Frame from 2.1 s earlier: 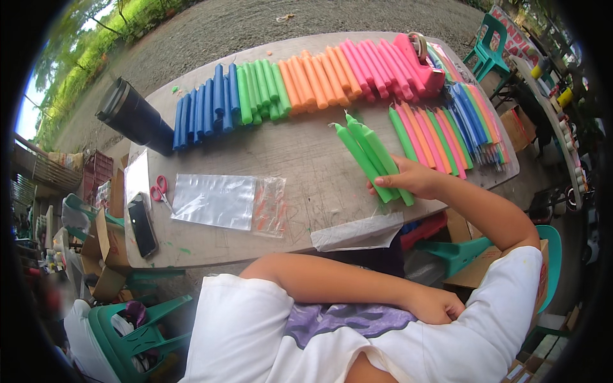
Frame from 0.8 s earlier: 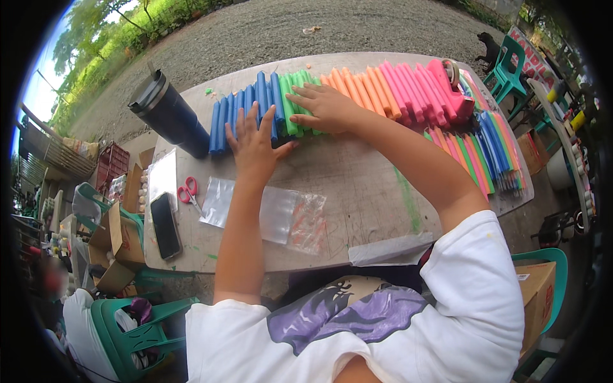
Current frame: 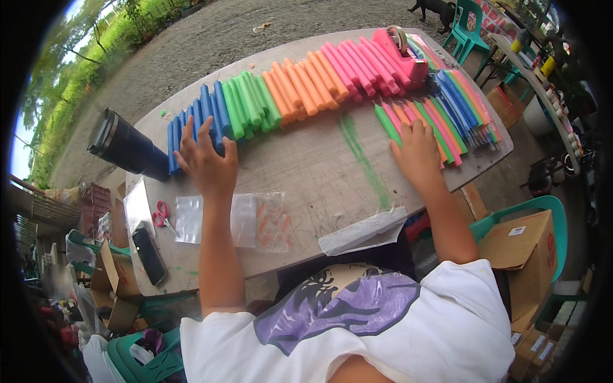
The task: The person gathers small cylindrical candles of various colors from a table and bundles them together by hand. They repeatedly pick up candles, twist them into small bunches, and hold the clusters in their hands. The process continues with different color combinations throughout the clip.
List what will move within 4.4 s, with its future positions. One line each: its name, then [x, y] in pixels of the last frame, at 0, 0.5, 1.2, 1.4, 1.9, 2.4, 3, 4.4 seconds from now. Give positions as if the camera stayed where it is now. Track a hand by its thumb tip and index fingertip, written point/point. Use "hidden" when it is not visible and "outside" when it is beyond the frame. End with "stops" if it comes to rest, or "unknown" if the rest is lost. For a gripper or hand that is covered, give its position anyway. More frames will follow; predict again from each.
green candle: [389, 127] [385, 130] [260, 169] [206, 172] [202, 174] [183, 167] [216, 172] [332, 185]
pink candle: [395, 121] [390, 122] [253, 152] [187, 158] [178, 165] [182, 158] hidden [326, 161]
bunch of blue candles: hidden hidden hidden hidden [210, 118] [205, 136] [221, 149] [358, 176]
left hand: [223, 142]/[208, 120] [231, 141]/[226, 124] [276, 147]/[277, 137] [199, 149]/[197, 144] [189, 157]/[194, 155] [195, 147]/[212, 135] [176, 156]/[215, 124] [350, 215]/[341, 152]
right hand: [394, 144]/[407, 126] [390, 148]/[404, 135] [293, 195]/[286, 160] [254, 134]/[256, 109] [214, 150]/[206, 144] [223, 165]/[209, 163] [251, 181]/[235, 174] [339, 208]/[328, 172]

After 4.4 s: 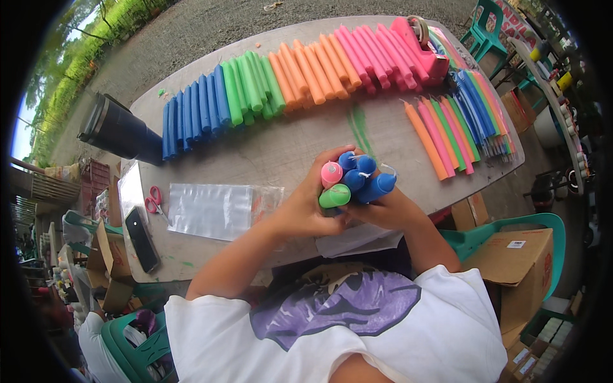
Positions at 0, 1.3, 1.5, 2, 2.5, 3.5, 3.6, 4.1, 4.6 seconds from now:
green candle: [335, 196] [321, 199] [333, 207] [333, 208] [325, 188] [322, 191] [313, 194] [323, 232] [346, 249]
pink candle: [331, 173] [320, 175] [320, 179] [329, 174] [320, 165] [316, 167] [304, 171] [333, 211] [364, 236]
bunch of blue candles: [364, 178] [349, 182] [349, 184] [349, 183] [345, 187] [354, 183] [359, 181] [306, 143] [250, 140]
left hand: [352, 219]/[348, 149] [331, 219]/[330, 163] [340, 225]/[324, 163] [342, 217]/[320, 153] [337, 201]/[316, 144] [337, 194]/[324, 166] [334, 189]/[322, 166] [347, 213]/[338, 195] [368, 247]/[363, 222]
right hand: [340, 211]/[332, 170] [336, 232]/[334, 161] [346, 236]/[335, 161] [345, 226]/[337, 144] [332, 232]/[338, 145] [326, 222]/[339, 145] [330, 209]/[341, 149] [301, 165]/[303, 134] [222, 158]/[213, 136]

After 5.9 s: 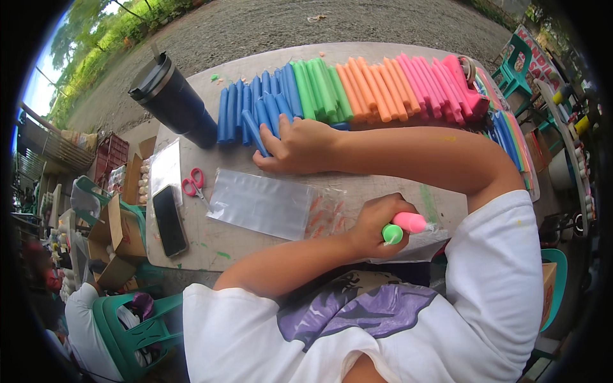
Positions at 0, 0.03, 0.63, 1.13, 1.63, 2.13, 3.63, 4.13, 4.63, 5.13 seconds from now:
green candle: [392, 234] [392, 235] [402, 254] [403, 257] [381, 232] [383, 187] [381, 206] [380, 204] [387, 211] [385, 218]
pink candle: [410, 222] [410, 223] [421, 247] [421, 249] [393, 216] [389, 165] [390, 188] [384, 183] [397, 194] [395, 200]
bunch of blue candles: [270, 121] [270, 123] [302, 161] [286, 166] [388, 129] [411, 181] [408, 200] [402, 198] [414, 200] [414, 208]
left hand: [406, 233]/[413, 217] [407, 234]/[413, 218] [415, 254]/[423, 237] [415, 253]/[422, 238] [401, 228]/[403, 198] [394, 203]/[377, 161] [390, 223]/[384, 158] [385, 215]/[383, 151] [381, 235]/[392, 154] [390, 228]/[402, 163]
right hand: [277, 153]/[263, 150] [283, 157]/[268, 155] [327, 185]/[305, 145] [310, 180]/[288, 151] [376, 154]/[375, 116] [387, 215]/[407, 166] [384, 224]/[406, 154] [380, 223]/[400, 148] [393, 258]/[394, 163] [391, 256]/[396, 177]

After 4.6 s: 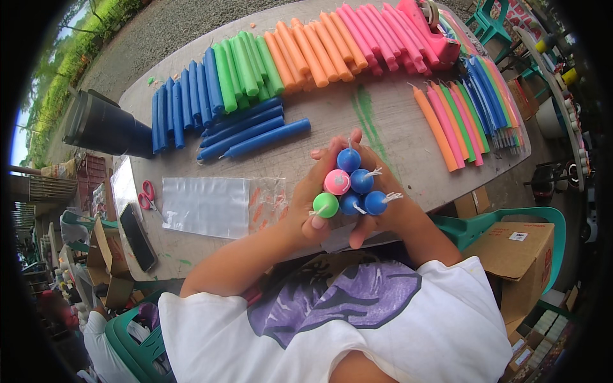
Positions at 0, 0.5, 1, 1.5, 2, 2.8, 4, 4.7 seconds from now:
green candle: [326, 205] [326, 213] [337, 229] [326, 210] [326, 201] [324, 159] [401, 102] [392, 127]
pink candle: [337, 182] [338, 188] [349, 188] [325, 184] [312, 177] [354, 123] [437, 126] [432, 131]
bunch of blue candles: [360, 187] [363, 196] [361, 186] [360, 191] [348, 179] [367, 164] [483, 181] [490, 186]
blue candle: hidden hidden hidden hidden hidden [372, 185] [476, 150] [466, 147]
left hand: [313, 242]/[326, 132] [328, 229]/[343, 140] [359, 224]/[342, 142] [339, 235]/[345, 164] [347, 228]/[318, 152] [342, 141]/[334, 131] [428, 167]/[426, 123] [452, 126]/[437, 93]
right hand: [346, 255]/[332, 142] [345, 252]/[336, 159] [375, 234]/[340, 143] [380, 170]/[327, 152] [368, 177]/[329, 156] [357, 175]/[353, 163] [495, 168]/[478, 160] [501, 175]/[487, 166]

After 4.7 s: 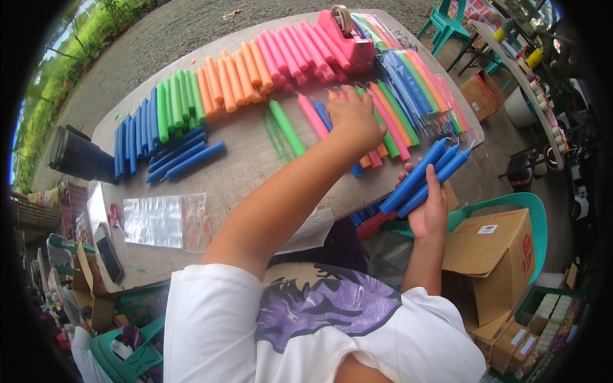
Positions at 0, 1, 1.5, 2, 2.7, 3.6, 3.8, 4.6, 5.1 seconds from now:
bunch of blue candles: [424, 179] [430, 183] [430, 184] [431, 184] [427, 185] [383, 145] [426, 153] [436, 170] [404, 151]
blue candle: [326, 119] [326, 119] [326, 119] [326, 119] [326, 119] [326, 119] [326, 119] [326, 119] [343, 145]
bunch of orange, pink and green candles: [383, 142] [383, 142] [383, 142] [383, 142] [383, 142] [383, 142] [375, 131] [368, 124] [368, 124]
right hand: [433, 166]/[420, 159] [431, 173]/[428, 163] [428, 174]/[426, 165] [428, 174]/[426, 166] [426, 175]/[424, 167] [388, 164]/[403, 146] [410, 156]/[422, 151] [416, 166]/[429, 161] [393, 159]/[410, 150]

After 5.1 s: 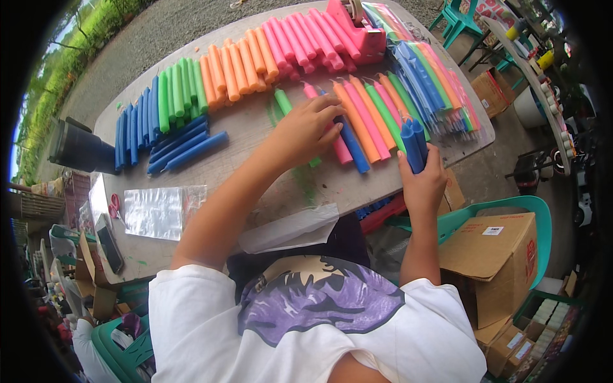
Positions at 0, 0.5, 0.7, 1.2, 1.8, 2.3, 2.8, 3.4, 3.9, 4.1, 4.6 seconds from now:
green candle: [285, 105] [285, 105] [285, 105] [294, 105] [304, 103] [281, 135] stops
pink candle: [335, 139] [335, 139] [335, 139] [332, 126] [314, 99] [297, 126] stops
bunch of blue candles: [414, 146] [363, 165] [352, 162] [432, 166] [406, 151] [405, 138] [428, 161] [329, 157] [238, 201] [241, 199] [245, 201]
blue candle: [351, 140] [344, 126] [342, 122] [379, 114] [354, 131] [319, 121] stops
orange candle: [356, 123] [356, 123] [356, 123] [355, 122] [341, 128] [310, 124] stops
bunch of orange, pink and green candles: [378, 117] [378, 117] [378, 117] [378, 117] [378, 117] [382, 125] [373, 128] [195, 165] [210, 195] [217, 193] [217, 195]
left hand: [336, 130]/[343, 112] [338, 131]/[340, 111] [336, 134]/[341, 109] [350, 137]/[350, 111] [355, 149]/[357, 131] [375, 108]/[355, 71] [381, 110]/[355, 56] [236, 158]/[218, 133] [200, 230]/[215, 172] [200, 225]/[228, 172] [221, 224]/[234, 175]
right hand: [402, 155]/[420, 146] [364, 178]/[377, 158] [360, 178]/[370, 157] [411, 156]/[413, 154] [394, 160]/[407, 150] [397, 152]/[412, 139] [410, 164]/[415, 154] [297, 166]/[304, 143] [221, 243]/[234, 167] [234, 235]/[232, 157] [239, 235]/[231, 150]

